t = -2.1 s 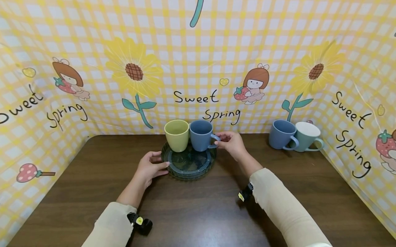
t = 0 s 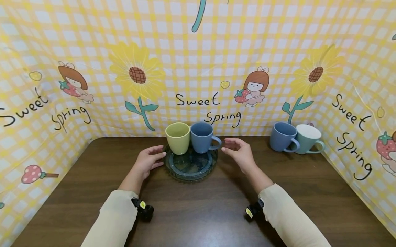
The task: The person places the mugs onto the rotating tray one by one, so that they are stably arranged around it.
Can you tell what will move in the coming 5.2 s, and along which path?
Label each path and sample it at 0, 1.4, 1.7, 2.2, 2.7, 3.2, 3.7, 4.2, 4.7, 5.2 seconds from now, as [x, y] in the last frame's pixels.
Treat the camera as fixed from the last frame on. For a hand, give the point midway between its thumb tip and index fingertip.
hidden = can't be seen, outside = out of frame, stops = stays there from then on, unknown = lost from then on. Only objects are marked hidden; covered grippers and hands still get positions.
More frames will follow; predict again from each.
left hand: [159, 149] [160, 153] [159, 154] stops
right hand: [217, 144] [233, 148] [236, 149] [240, 149] [246, 150] [251, 150] [257, 147] [265, 149] [272, 148] [277, 148]

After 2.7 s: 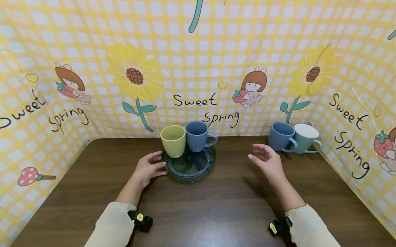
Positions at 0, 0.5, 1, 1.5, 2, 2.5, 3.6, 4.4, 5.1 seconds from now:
right hand: [244, 150] [250, 150] [255, 147] [263, 149] [270, 148] [275, 148] [286, 146] stops

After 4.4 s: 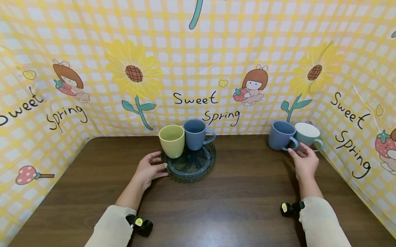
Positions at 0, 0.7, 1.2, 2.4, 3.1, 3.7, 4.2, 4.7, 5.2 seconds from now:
blue mug: [282, 135] [281, 135] [281, 135] [281, 136] [281, 136] [278, 137] [275, 137] [271, 136] [268, 136]
right hand: [286, 145] [284, 145] [283, 144] [284, 145] [284, 145] [282, 145] [280, 145] [277, 144] [274, 145]

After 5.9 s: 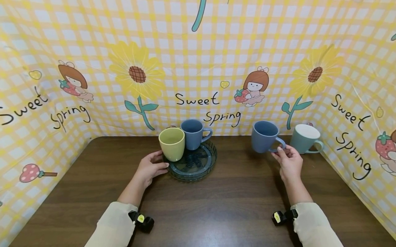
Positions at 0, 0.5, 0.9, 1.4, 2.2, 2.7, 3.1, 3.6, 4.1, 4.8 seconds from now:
blue mug: [192, 134] [191, 134] [190, 134] [189, 134] [189, 134] [188, 134] [188, 134] [186, 134] stops
blue mug: [264, 137] [261, 138] [257, 138] [253, 139] [243, 141] [238, 140] [236, 140] [233, 139] [226, 138] [222, 135]
right hand: [271, 146] [268, 146] [265, 147] [260, 147] [251, 148] [248, 148] [245, 147] [242, 146] [236, 145] [231, 141]

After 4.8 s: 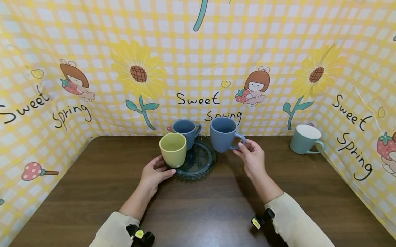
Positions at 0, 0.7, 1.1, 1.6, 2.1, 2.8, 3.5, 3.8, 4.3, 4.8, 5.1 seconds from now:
blue mug: [223, 135] [215, 133] [210, 134] [207, 136] [203, 140] [203, 143] [205, 142] [206, 139] [204, 138] stops
right hand: [232, 141] [224, 138] [218, 139] [215, 141] [214, 146] [213, 149] [210, 150] [211, 147] [211, 143] stops

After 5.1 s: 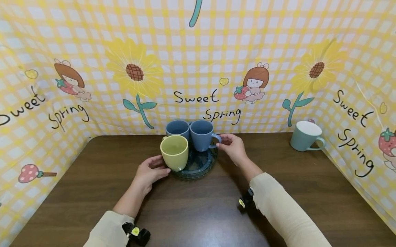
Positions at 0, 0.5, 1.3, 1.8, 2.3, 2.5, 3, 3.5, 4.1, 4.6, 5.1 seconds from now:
lime green mug: [174, 153] [175, 153] [175, 153] [175, 153] [175, 153] [176, 153] [178, 155] [180, 155] stops
left hand: [160, 162] [155, 159] [154, 154] [156, 152] [158, 153] [158, 154] [158, 156] [159, 158] stops
right hand: [211, 140] [212, 140] [220, 143] [225, 146] [231, 147] [234, 147] [244, 147] [251, 148] [260, 148] [269, 150] [278, 148]

